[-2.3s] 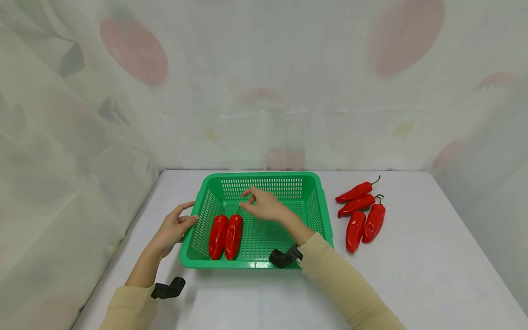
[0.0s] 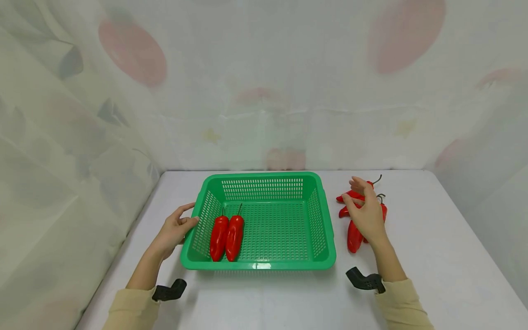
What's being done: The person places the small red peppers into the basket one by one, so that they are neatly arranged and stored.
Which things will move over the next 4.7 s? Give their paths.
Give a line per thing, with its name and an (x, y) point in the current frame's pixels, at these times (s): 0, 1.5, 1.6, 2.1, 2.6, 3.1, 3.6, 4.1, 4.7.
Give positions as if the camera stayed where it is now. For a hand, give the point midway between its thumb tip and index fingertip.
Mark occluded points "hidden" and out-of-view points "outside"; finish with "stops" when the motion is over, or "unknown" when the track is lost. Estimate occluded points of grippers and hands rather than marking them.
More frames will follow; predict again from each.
right hand: (344, 187) (380, 201) (380, 202) (377, 211) (377, 213) (376, 213) (378, 213) (381, 211) (376, 203)

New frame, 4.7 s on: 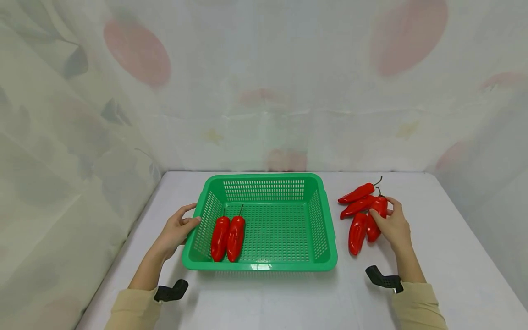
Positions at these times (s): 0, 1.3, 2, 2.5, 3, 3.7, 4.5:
red pepper: (377, 218) (356, 188) (335, 183) (322, 184) (307, 188) (287, 194) (276, 202)
right hand: (377, 205) (355, 173) (334, 167) (320, 169) (302, 173) (280, 178) (266, 189)

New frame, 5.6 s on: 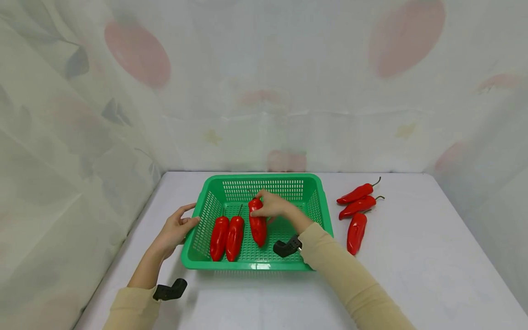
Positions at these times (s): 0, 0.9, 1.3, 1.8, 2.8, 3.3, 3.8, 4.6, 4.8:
red pepper: (258, 222) (250, 230) (252, 231) (251, 233) (249, 238) stops
right hand: (247, 207) (241, 214) (244, 214) (243, 216) (241, 222) (242, 223) (244, 218) (249, 205) (249, 203)

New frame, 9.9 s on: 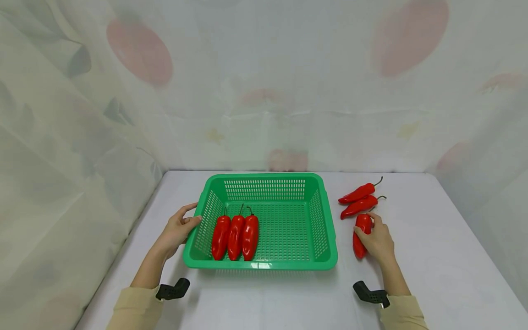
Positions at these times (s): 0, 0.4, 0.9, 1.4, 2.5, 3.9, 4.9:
red pepper: (361, 236) (362, 235) (362, 235) (359, 229) (360, 205) (336, 184) (306, 189)
right hand: (359, 224) (361, 223) (359, 221) (356, 215) (358, 191) (334, 167) (301, 171)

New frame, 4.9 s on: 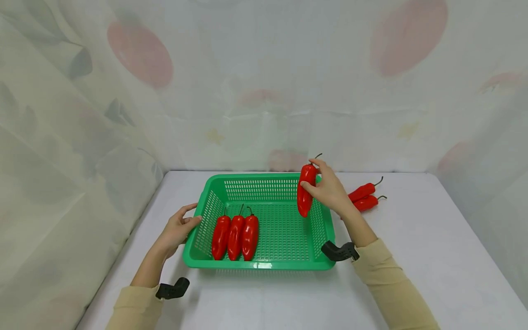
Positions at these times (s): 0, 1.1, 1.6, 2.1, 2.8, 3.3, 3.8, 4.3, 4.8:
red pepper: (306, 190) (287, 201) (283, 207) (279, 211) (277, 220) (271, 226) (267, 230) (265, 234) (265, 237)
right hand: (301, 172) (279, 185) (274, 193) (269, 196) (266, 206) (261, 213) (257, 217) (256, 220) (255, 222)

